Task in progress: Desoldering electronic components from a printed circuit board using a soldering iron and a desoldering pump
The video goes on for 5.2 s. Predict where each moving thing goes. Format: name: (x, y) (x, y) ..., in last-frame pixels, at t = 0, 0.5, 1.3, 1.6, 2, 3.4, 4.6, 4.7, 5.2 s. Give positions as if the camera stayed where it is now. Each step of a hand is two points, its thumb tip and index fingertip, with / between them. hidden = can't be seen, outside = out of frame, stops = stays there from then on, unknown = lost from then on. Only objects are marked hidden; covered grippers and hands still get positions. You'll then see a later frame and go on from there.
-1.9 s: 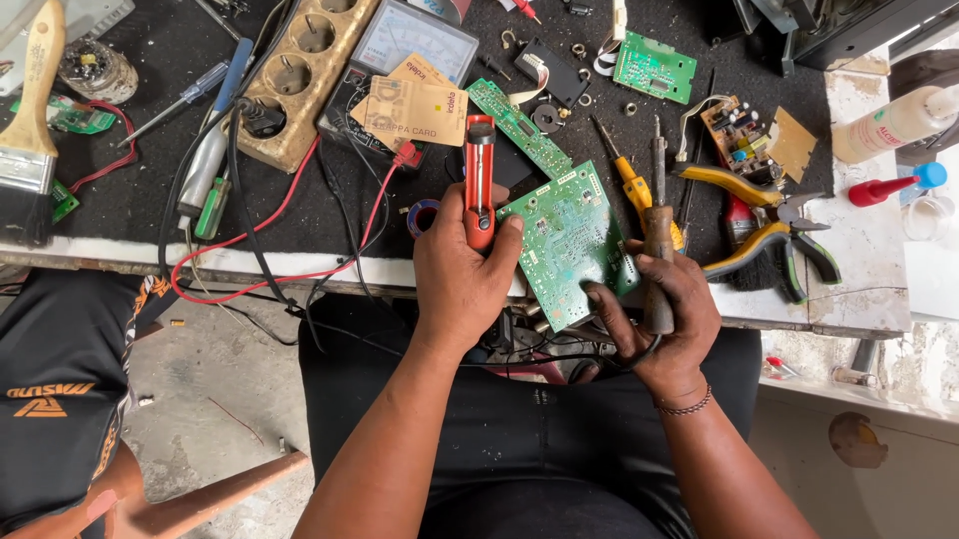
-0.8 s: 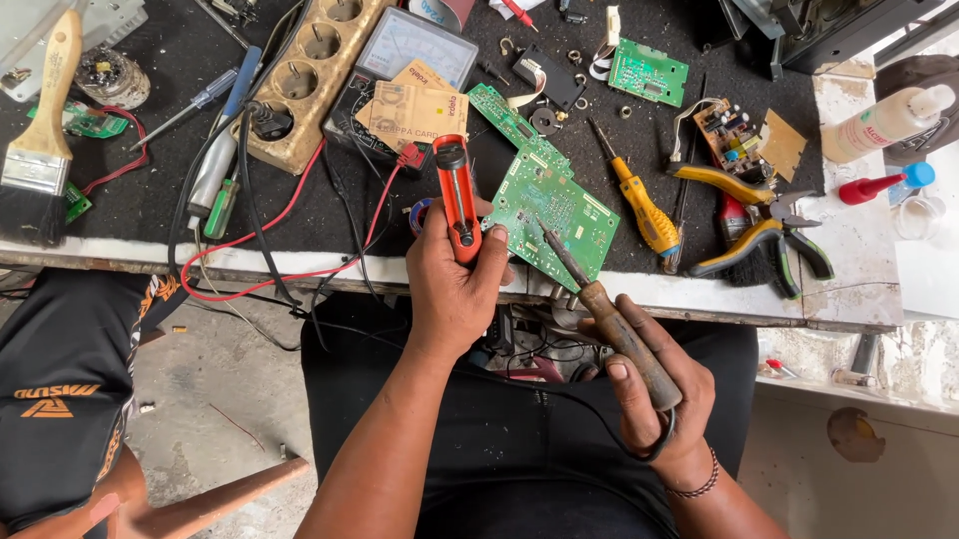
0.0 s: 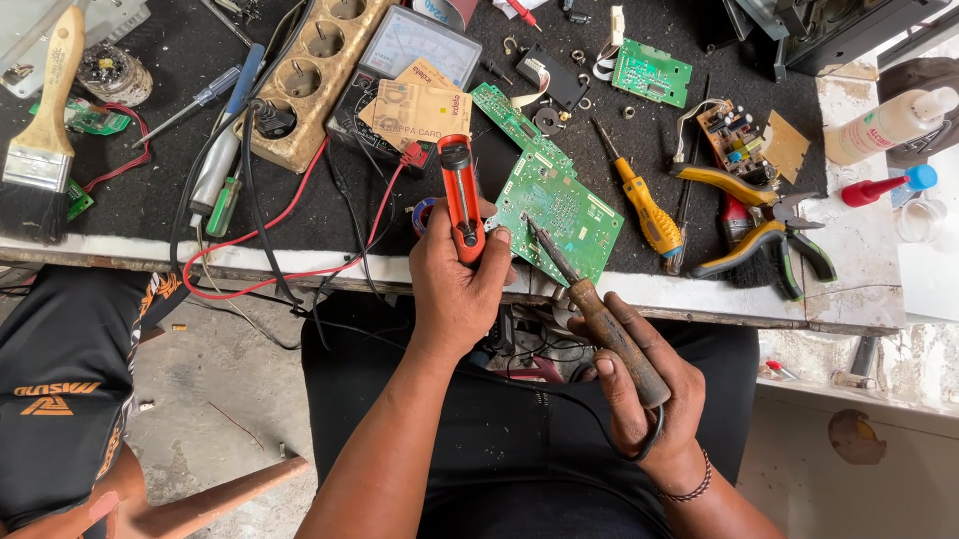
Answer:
large green circuit board: (556, 220) (554, 223) (569, 270) (569, 277) stops
red desoldering pump: (463, 205) (465, 206) (488, 198) (502, 199) stops
wooden-handled soldering iron: (593, 308) (588, 313) (677, 293) (664, 290) (661, 293) (655, 315) (646, 323) (651, 327) (649, 319)
left hand: (502, 232)/(493, 218) (505, 231)/(496, 217) (513, 237)/(512, 216) (520, 240)/(522, 212) stops
right hand: (602, 359)/(612, 297) (592, 366)/(609, 304) (724, 321)/(705, 280) (711, 305)/(692, 278) (703, 309)/(689, 283) (679, 328)/(679, 295) (667, 349)/(672, 310) (684, 352)/(679, 317) (678, 341)/(674, 303)

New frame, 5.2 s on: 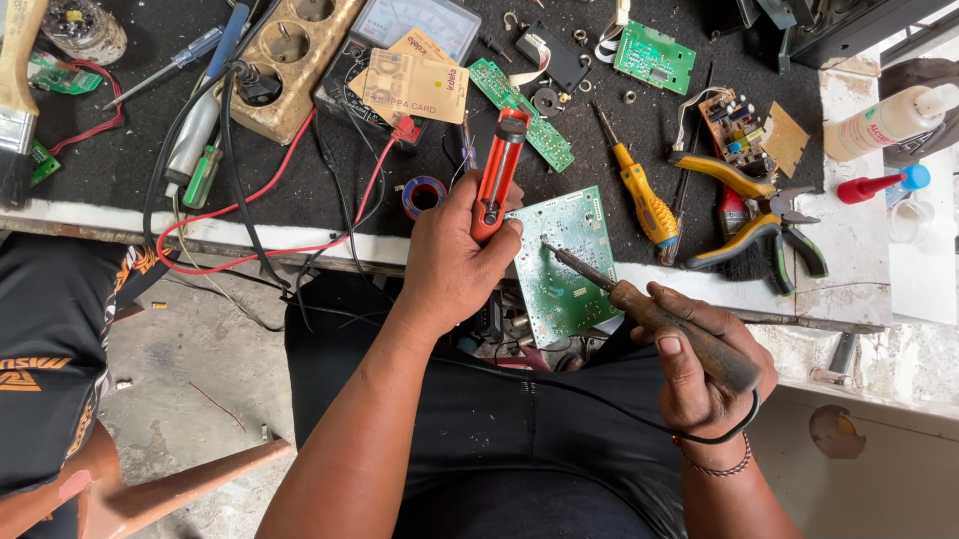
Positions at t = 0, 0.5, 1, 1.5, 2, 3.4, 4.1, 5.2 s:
wooden-handled soldering iron: (641, 308) (640, 307) (614, 329) (601, 338) (627, 330) stops
right hand: (670, 332)/(667, 293) (669, 332)/(668, 294) (624, 368)/(639, 330) (599, 378)/(615, 343) (634, 368)/(651, 337) (631, 366)/(639, 329) (642, 362)/(654, 325) (634, 359)/(649, 325)

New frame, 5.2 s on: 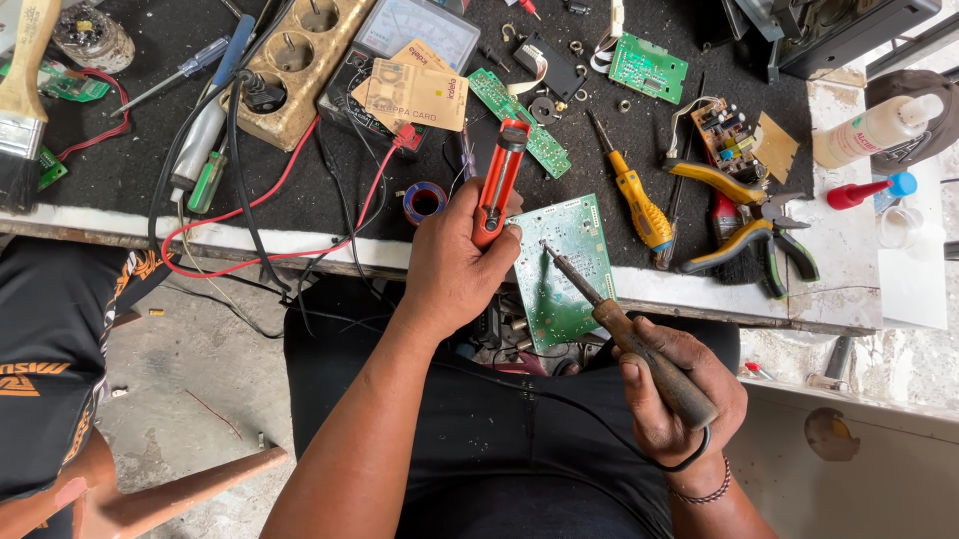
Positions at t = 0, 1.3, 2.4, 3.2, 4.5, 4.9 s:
wooden-handled soldering iron: (620, 328) (633, 310) (633, 307) (643, 306) stops
right hand: (631, 360)/(645, 327) (666, 339)/(660, 304) (658, 342)/(658, 305) (671, 331)/(671, 301) (682, 330)/(676, 290) (677, 340)/(674, 300)

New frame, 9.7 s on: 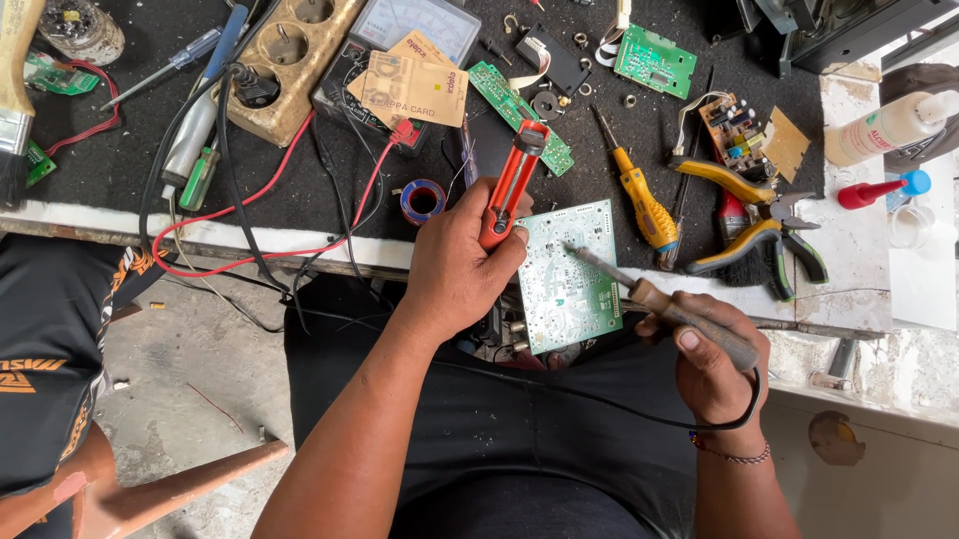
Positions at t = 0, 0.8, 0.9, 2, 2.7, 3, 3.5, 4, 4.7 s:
right hand: (683, 336)/(683, 298) (676, 337)/(672, 304) (678, 337)/(673, 302) (683, 334)/(678, 300) (683, 328)/(677, 292) (687, 323)/(680, 289) (690, 323)/(678, 291) (690, 320)/(681, 287) (704, 354)/(701, 312)

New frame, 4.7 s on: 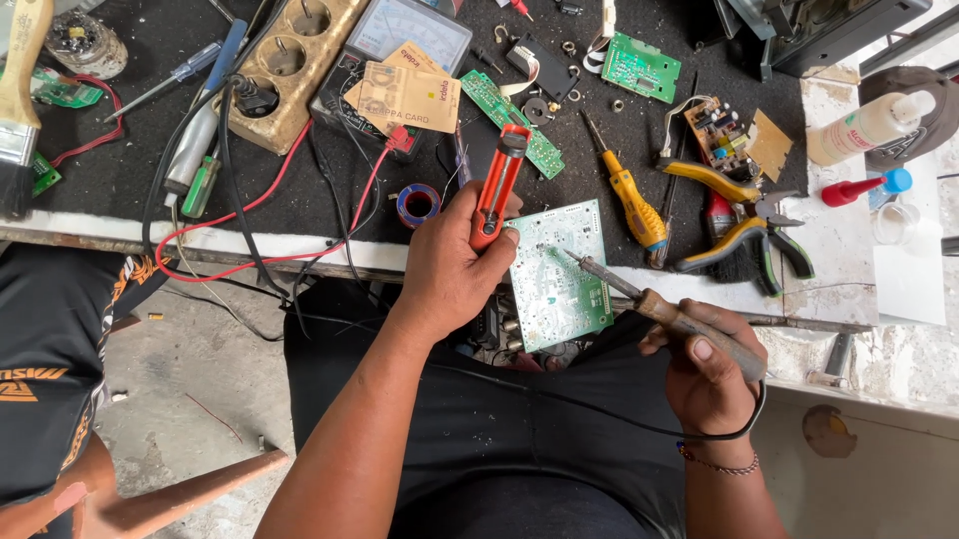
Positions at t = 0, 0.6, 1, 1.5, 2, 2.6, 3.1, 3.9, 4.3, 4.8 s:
large green circuit board: (557, 274) (558, 242) (542, 240) (557, 251) stops
red desoldering pump: (496, 193) (452, 205) (467, 281) (487, 297) stops
wooden-handled soldering iron: (661, 310) (701, 326) (669, 327) (648, 338) (635, 346) (624, 350) (619, 354) stops
left hand: (510, 229)/(514, 202) (493, 236)/(491, 209) (506, 294)/(495, 264) (525, 314)/(508, 286) (528, 314)/(508, 290) (523, 313)/(504, 292) (529, 312)/(512, 292) stops
right hand: (695, 348)/(692, 307) (739, 371)/(732, 323) (706, 369)/(699, 325) (690, 375)/(678, 328) (674, 383)/(662, 334) (655, 387)/(651, 340) (646, 393)/(641, 343) (629, 404)/(631, 358) (631, 402)/(633, 354) (635, 400)/(635, 353)

